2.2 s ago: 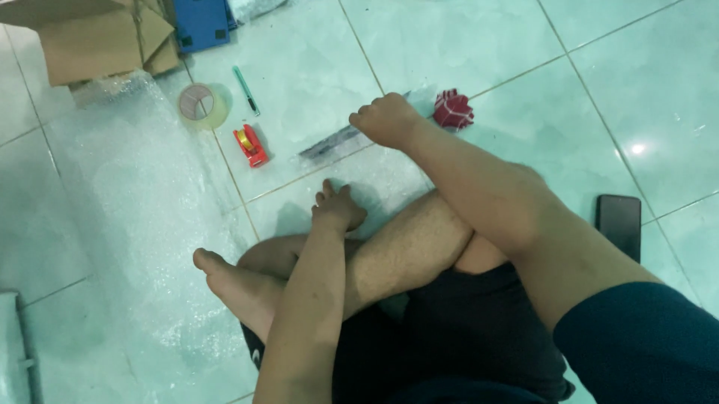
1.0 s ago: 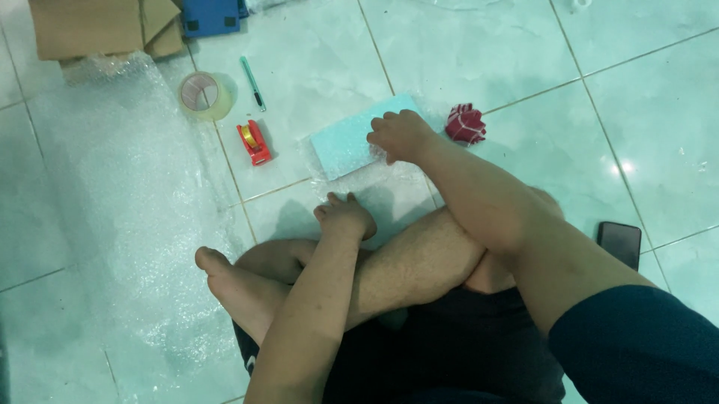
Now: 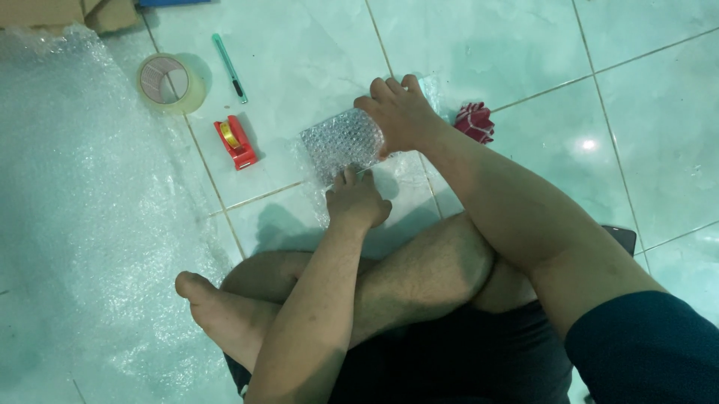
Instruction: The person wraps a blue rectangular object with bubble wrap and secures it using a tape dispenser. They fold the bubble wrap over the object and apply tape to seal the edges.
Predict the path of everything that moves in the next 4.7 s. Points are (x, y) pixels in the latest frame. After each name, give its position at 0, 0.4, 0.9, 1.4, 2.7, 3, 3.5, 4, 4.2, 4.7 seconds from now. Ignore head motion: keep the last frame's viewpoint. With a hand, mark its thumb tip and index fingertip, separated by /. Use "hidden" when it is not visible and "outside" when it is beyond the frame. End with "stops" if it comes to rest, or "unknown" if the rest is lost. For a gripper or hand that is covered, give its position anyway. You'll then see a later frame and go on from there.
blue rectangular object in bubble wrap: (365, 129) (369, 122) (395, 150) (390, 171) (379, 129) (381, 131) (394, 150) stops
red tape dispenser: (236, 141) (236, 141) (236, 141) (236, 141) (236, 141) (236, 141) (246, 137) (265, 140) (297, 118) (335, 135)
left hand: (389, 203)/(367, 176) (380, 203)/(359, 166) (398, 222)/(368, 188) (387, 200)/(371, 186) (354, 170)/(352, 164) (356, 168)/(347, 153) (263, 145)/(256, 141) (256, 160)/(263, 153) (303, 164)/(252, 106) (354, 182)/(308, 102)
right hand: (381, 159)/(361, 104) (375, 139)/(373, 100) (402, 158)/(388, 156) (411, 200)/(375, 153) (396, 154)/(381, 136) (393, 159)/(379, 138) (310, 166)/(313, 151) (292, 165)/(284, 159) (327, 151)/(322, 142) (368, 164)/(360, 157)

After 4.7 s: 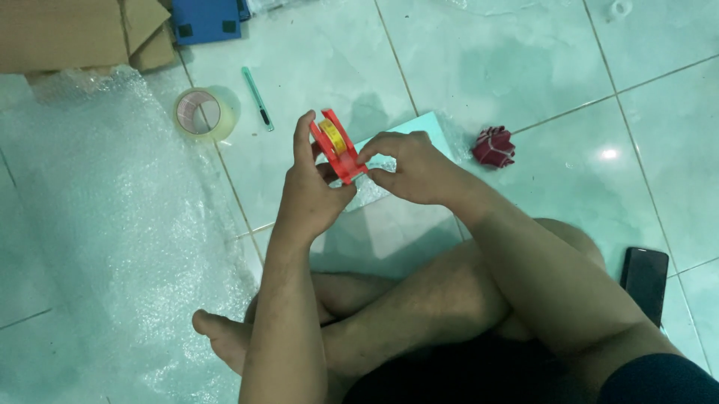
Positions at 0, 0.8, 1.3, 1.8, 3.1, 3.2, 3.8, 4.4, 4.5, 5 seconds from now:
red tape dispenser: (337, 146) (335, 137) (332, 134) (334, 133) (334, 134) (334, 133) (289, 140) (263, 181) (259, 181) (264, 189)
piece of clear tape: hidden (360, 161) (357, 164) (358, 162) (358, 163) (357, 163) (364, 168) (394, 127) (399, 120) (382, 133)
left hand: (353, 189)/(310, 115) (355, 173)/(310, 107) (359, 172)/(300, 107) (360, 171)/(303, 110) (354, 145)/(306, 108) (354, 146)/(307, 108) (311, 141)/(255, 121) (284, 191)/(238, 173) (277, 192)/(230, 177) (340, 181)/(317, 156)
right hand: (368, 173)/(360, 166) (358, 158)/(352, 162) (359, 165)/(354, 170) (360, 162)/(356, 169) (361, 166)/(361, 173) (362, 165)/(361, 174) (369, 163)/(367, 164) (398, 122)/(393, 126) (405, 116)/(398, 122) (389, 134)/(382, 128)

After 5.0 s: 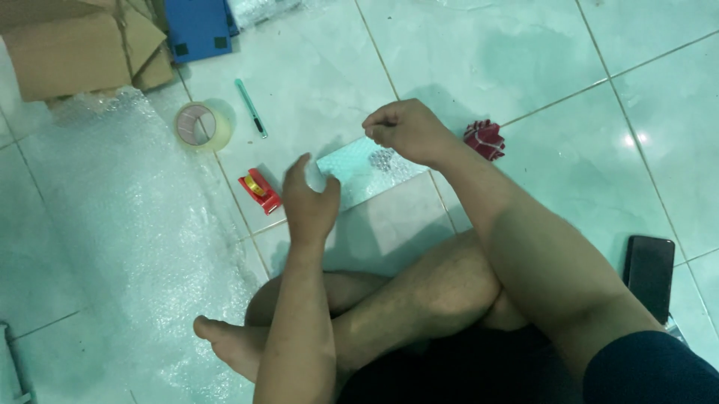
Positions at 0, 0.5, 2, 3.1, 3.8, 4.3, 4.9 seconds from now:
piece of clear tape: (365, 130) (339, 158) (347, 159) (353, 173) (357, 188) (359, 176) (383, 138)
left hand: (329, 180)/(306, 156) (339, 171)/(324, 143) (348, 167)/(327, 144) (340, 205)/(319, 188) (325, 201)/(307, 182) (322, 196)/(303, 184) (318, 189)/(317, 190)
right hand: (371, 131)/(365, 126) (344, 159)/(333, 152) (351, 155)/(349, 159) (353, 169)/(353, 173) (358, 185)/(356, 185) (360, 175)/(359, 176) (384, 133)/(382, 135)

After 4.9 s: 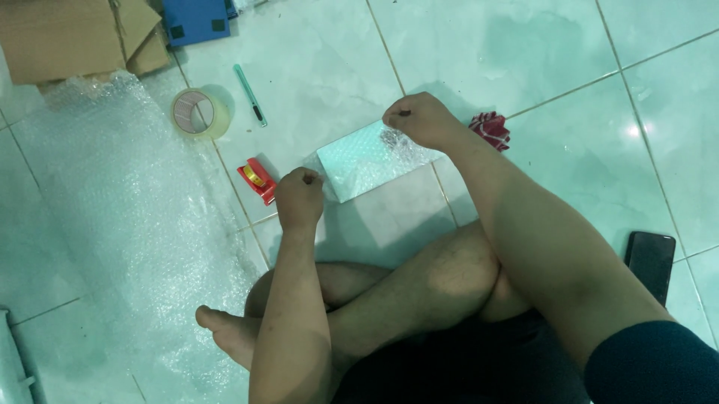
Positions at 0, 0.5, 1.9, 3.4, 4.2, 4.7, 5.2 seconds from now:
piece of clear tape: (385, 123) (408, 118) (355, 171) (353, 165) (354, 160) (377, 113) (421, 122)
left hand: (317, 176)/(315, 177) (319, 174)/(317, 174) (339, 205)/(339, 180) (325, 179)/(318, 160) (349, 186)/(344, 176) (372, 205)/(360, 171) (416, 197)/(422, 166)
right hand: (387, 119)/(384, 120) (407, 112)/(407, 113) (357, 173)/(357, 175) (356, 167)/(354, 165) (354, 160)/(353, 159) (380, 102)/(376, 106) (425, 116)/(421, 115)

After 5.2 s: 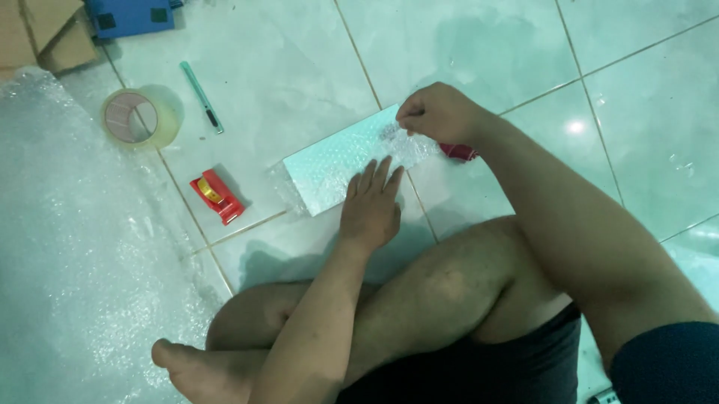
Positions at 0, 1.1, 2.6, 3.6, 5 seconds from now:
red tape dispenser: (216, 196) (216, 196) (216, 196) (290, 158) (313, 146)
left hand: (395, 203)/(400, 171) (401, 193)/(399, 158) (393, 186)/(390, 154) (288, 205)/(240, 142) (344, 177)/(274, 123)
right hand: (403, 121)/(398, 119) (397, 137)/(394, 134) (396, 124)/(394, 110) (302, 191)/(319, 168) (343, 171)/(341, 179)

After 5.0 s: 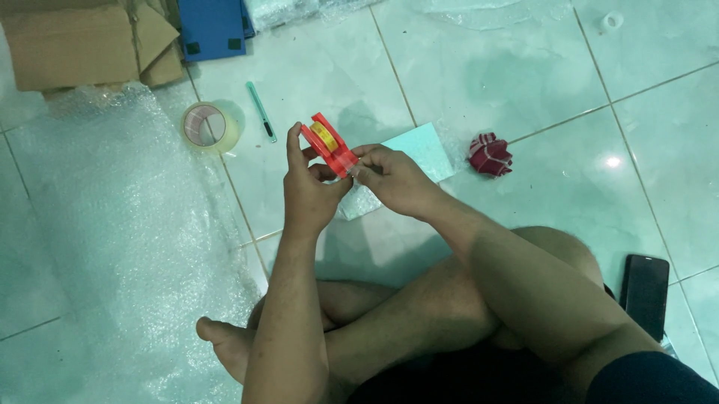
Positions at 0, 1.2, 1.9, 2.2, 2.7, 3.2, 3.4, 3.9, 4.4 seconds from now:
red tape dispenser: (329, 146) (325, 144) (276, 186) (274, 191) stops
left hand: (354, 176)/(298, 127) (350, 164)/(295, 130) (293, 202)/(242, 179) (354, 213)/(345, 200) (369, 222)/(348, 192) (359, 222)/(350, 194) (353, 220)/(349, 193) (347, 212)/(353, 188) (350, 217)/(351, 197)
right hand: (354, 169)/(352, 178) (353, 169)/(353, 177) (364, 156)/(363, 159) (362, 174)/(364, 166) (369, 176)/(358, 162) (363, 176)/(357, 162) (363, 180)/(358, 164) (361, 188)/(356, 166) (362, 192)/(354, 173)

